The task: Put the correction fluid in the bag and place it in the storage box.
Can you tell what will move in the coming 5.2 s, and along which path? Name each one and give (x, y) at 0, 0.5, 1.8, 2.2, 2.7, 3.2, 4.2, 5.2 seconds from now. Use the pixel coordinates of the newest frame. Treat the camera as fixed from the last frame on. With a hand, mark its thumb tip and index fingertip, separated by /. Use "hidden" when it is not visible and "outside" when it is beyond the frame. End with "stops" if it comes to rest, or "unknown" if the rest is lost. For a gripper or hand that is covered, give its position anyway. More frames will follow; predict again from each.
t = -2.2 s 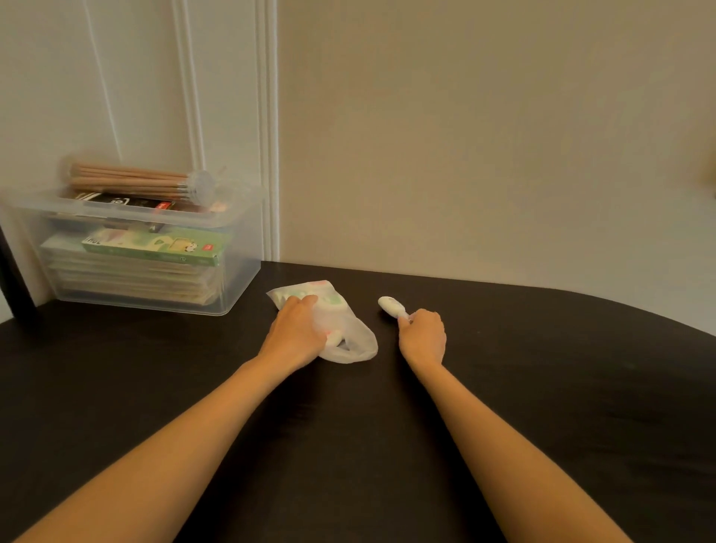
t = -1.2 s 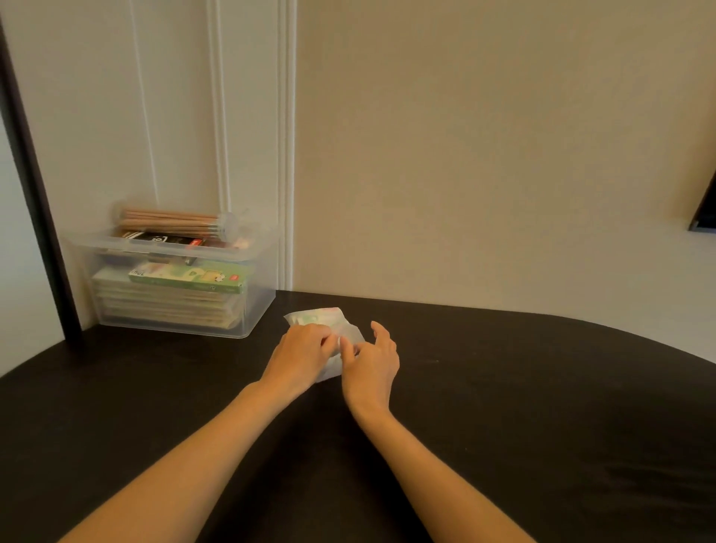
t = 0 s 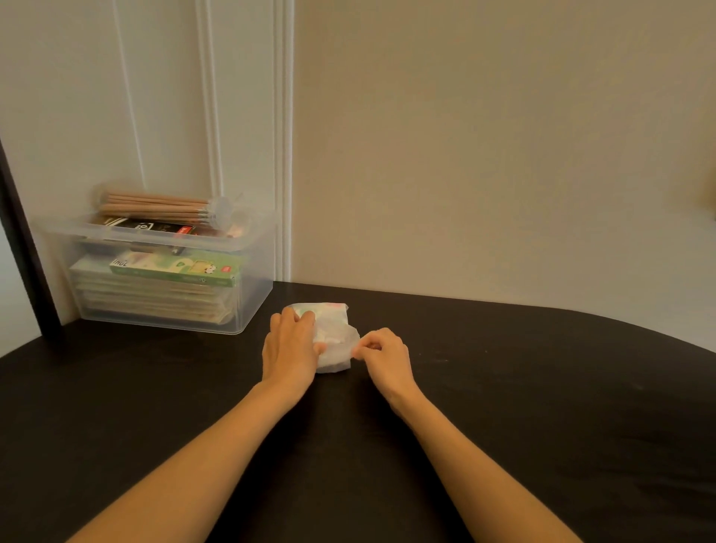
white correction fluid bottle with blue label: hidden hidden (314, 335) (315, 333) (314, 327) (312, 321) (317, 333) (314, 332)
translucent plastic bag of correction fluid bottles: (328, 334) (331, 335) (324, 348) (326, 349) (329, 341) (330, 339) (334, 363) (332, 346)
left hand: (326, 334)/(312, 314) (328, 337)/(321, 322) (292, 339)/(301, 326) (306, 344)/(309, 329) (307, 328)/(313, 327) (301, 347)/(312, 319) (302, 378)/(293, 378) (311, 370)/(301, 365)
right hand: (355, 347)/(351, 350) (358, 362)/(356, 365) (331, 382)/(339, 394) (333, 386)/(340, 402) (340, 379)/(348, 395) (356, 357)/(366, 346) (377, 381)/(375, 386) (365, 369)/(368, 368)

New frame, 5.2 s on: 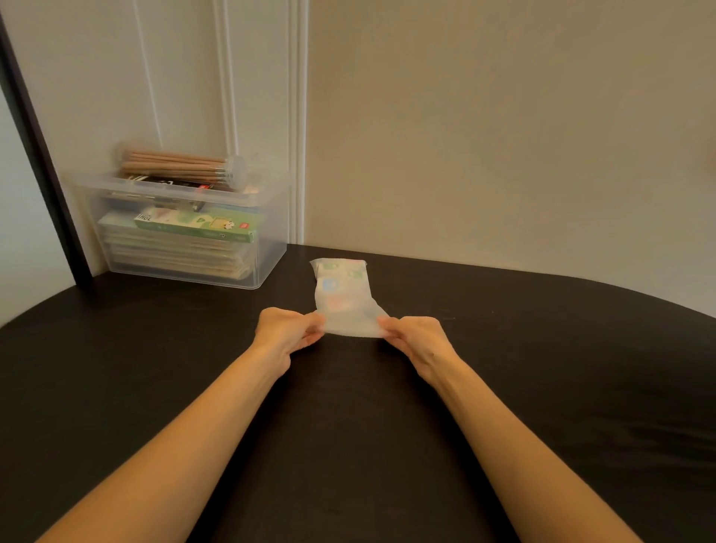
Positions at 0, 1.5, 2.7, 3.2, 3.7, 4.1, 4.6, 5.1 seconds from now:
white correction fluid bottle with blue label: (329, 286) (329, 284) hidden (371, 305) (380, 258) (338, 186) (227, 173) (228, 214)
translucent plastic bag of correction fluid bottles: (346, 299) (342, 291) (365, 302) (368, 301) (359, 255) (318, 178) (218, 160) (218, 202)
left hand: (326, 320)/(317, 315) (328, 309)/(309, 294) (388, 296)/(388, 289) (357, 284)/(349, 264) (333, 226)/(338, 247) (285, 125)/(280, 173) (178, 120)/(188, 135) (191, 160)/(195, 180)
right hand: (376, 321)/(379, 321) (361, 322)/(369, 304) (403, 311)/(401, 311) (406, 311)/(393, 305) (403, 257)/(393, 254) (362, 176)/(352, 188) (259, 161)/(252, 166) (263, 190)/(257, 188)

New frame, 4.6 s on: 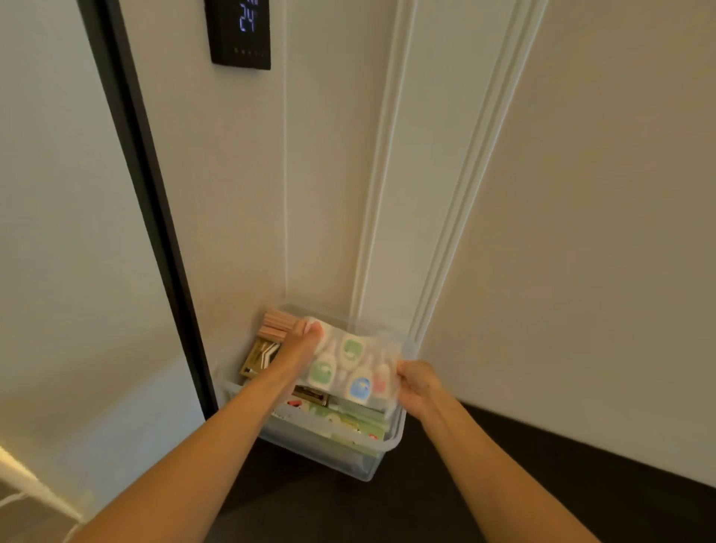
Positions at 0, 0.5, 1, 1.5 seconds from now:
white correction fluid bottle with blue label: (360, 385) (355, 422) stops
translucent plastic bag of correction fluid bottles: (351, 365) (345, 401) (351, 401) (345, 400)
left hand: (318, 323)/(322, 322) (321, 344)/(323, 363) (322, 346)/(318, 350) (328, 389)/(330, 355)
right hand: (393, 374)/(381, 363) (388, 384)/(381, 378) (395, 387)/(384, 360) (373, 429)/(380, 382)

